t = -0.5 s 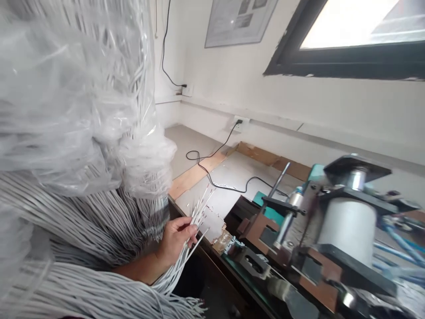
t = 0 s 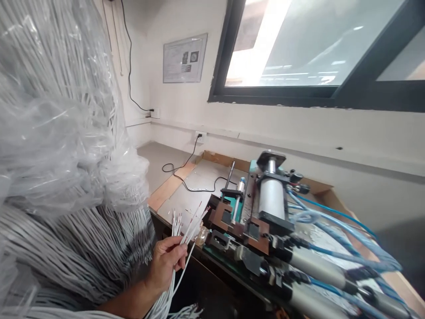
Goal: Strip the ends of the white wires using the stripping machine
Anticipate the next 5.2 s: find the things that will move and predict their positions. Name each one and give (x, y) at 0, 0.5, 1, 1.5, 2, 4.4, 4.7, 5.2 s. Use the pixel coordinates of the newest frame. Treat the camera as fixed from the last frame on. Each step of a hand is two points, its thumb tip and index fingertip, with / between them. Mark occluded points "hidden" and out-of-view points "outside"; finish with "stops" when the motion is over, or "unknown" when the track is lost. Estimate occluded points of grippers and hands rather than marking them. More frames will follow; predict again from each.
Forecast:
white wire bundle with stripped red tips: (177, 257) (195, 302) outside outside outside outside (128, 308) (110, 270)
left hand: (186, 245)/(187, 245) (214, 295)/(215, 300) outside (218, 305)/(222, 305) (218, 307)/(220, 299) (86, 300)/(105, 301) (86, 281)/(106, 277) unknown

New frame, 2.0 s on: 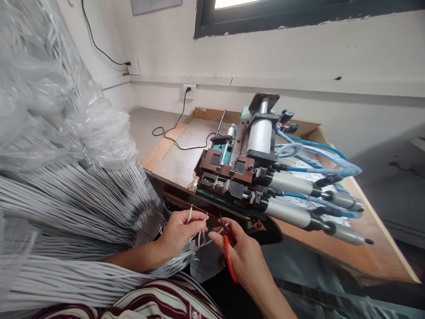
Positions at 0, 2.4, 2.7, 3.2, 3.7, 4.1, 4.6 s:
white wire bundle with stripped red tips: (183, 253) (131, 267) (138, 242) (115, 221) (119, 215) (115, 207) (15, 296)
thick white wire bundle in plastic sleeve: hidden hidden hidden outside outside outside (91, 216)
left hand: (206, 223)/(208, 218) (98, 241)/(115, 240) (93, 229)/(110, 223) unknown
right hand: (211, 232)/(217, 224) (213, 264)/(211, 271) (180, 242)/(178, 244) (121, 235)/(116, 215) (126, 223)/(119, 211) (126, 216)/(120, 206) (105, 272)/(113, 216)

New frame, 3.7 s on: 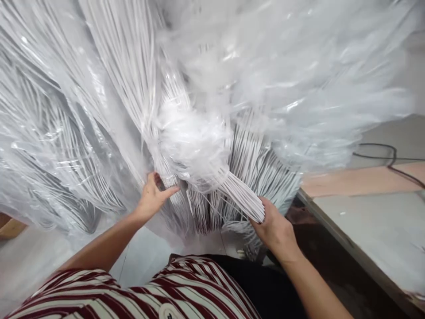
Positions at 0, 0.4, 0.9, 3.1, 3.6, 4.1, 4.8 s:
white wire bundle with stripped red tips: (242, 197) (244, 188) (182, 185) (182, 185) (182, 185) hidden hidden
thick white wire bundle in plastic sleeve: (166, 182) (162, 178) (256, 184) (234, 180) (215, 163) (230, 176) (279, 197)
left hand: (176, 185)/(164, 169) (173, 198)/(170, 183) (312, 266)/(294, 215) (224, 196)/(225, 175) (128, 92)/(181, 101) (213, 196)/(206, 174) (422, 229)/(417, 191)
right hand: (252, 211)/(252, 196) (259, 206)/(258, 192) (243, 234)/(279, 202) unknown

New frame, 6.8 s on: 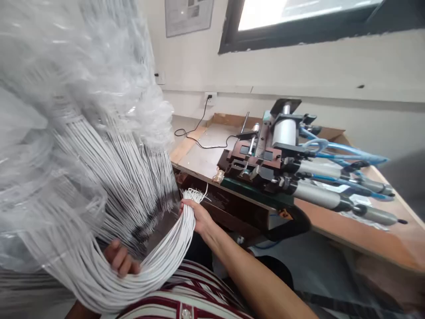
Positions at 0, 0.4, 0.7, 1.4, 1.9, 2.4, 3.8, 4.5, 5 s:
thick white wire bundle in plastic sleeve: (176, 244) (204, 195) (199, 203) (197, 195) (198, 188) (203, 192) (208, 170) (211, 170) (213, 171)
single white wire: hidden hidden (233, 206) (233, 206) (233, 211) (243, 211) (248, 169) (256, 161) (256, 160)
right hand: (182, 198)/(185, 201) (196, 220)/(195, 213) (194, 215)/(195, 213) (191, 224)/(190, 219) (242, 198)/(232, 201) (244, 220)/(234, 218) (242, 176)/(237, 176) (250, 168)/(241, 171) (249, 168)/(241, 171)

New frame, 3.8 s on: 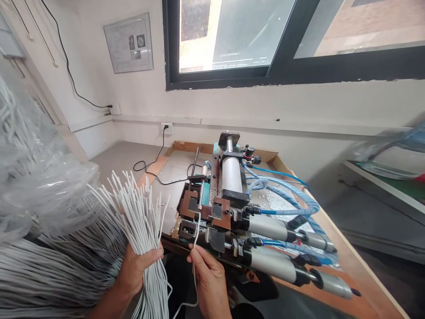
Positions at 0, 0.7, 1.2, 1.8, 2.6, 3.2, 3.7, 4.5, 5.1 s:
thick white wire bundle in plastic sleeve: (149, 253) (152, 253) (152, 257) (153, 272) (154, 272) (154, 278) (153, 268) (163, 279) (156, 269)
single white wire: (195, 248) (197, 244) (196, 243) (192, 263) (184, 280) outside stops
single white wire: hidden hidden hidden hidden hidden (178, 248) (195, 251) (221, 261) (226, 263)
left hand: (162, 251)/(159, 248) (166, 253)/(163, 250) (166, 257)/(163, 254) (168, 272)/(166, 267) (170, 272)/(167, 264) (174, 274)/(174, 263) (167, 268)/(165, 257) (178, 279)/(177, 262) (169, 267)/(168, 260)
right hand: (192, 252)/(189, 247) (196, 246)/(189, 245) (195, 246)/(189, 245) (189, 268)/(185, 261) (181, 285)/(177, 284) (172, 272)/(168, 264) (193, 262)/(188, 262) (185, 258)/(180, 258) (196, 257)/(190, 258)

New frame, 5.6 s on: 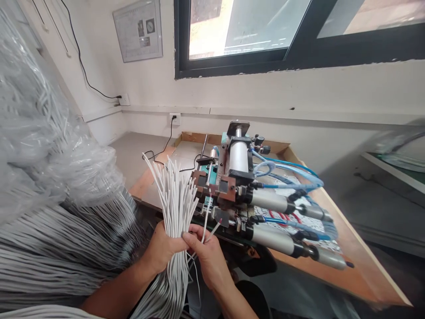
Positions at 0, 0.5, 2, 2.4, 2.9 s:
thick white wire bundle in plastic sleeve: (176, 237) (171, 231) (175, 230) (177, 229) (172, 231)
single white wire: (214, 229) (229, 237) (229, 235) (223, 225) (232, 247)
single white wire: (206, 222) (231, 229) (233, 222) (224, 217) (235, 236)
single white wire: hidden (200, 224) (226, 226) (228, 231) (231, 237)
single white wire: hidden hidden (203, 220) (202, 215) (228, 229)
left hand: (191, 242)/(191, 230) (183, 232)/(182, 228) (187, 230)/(187, 226) (187, 229)/(188, 224) (184, 231)/(184, 227)
right hand: (187, 233)/(184, 229) (198, 229)/(192, 228) (204, 223)/(200, 226) (200, 219)/(195, 223) (202, 233)/(200, 241)

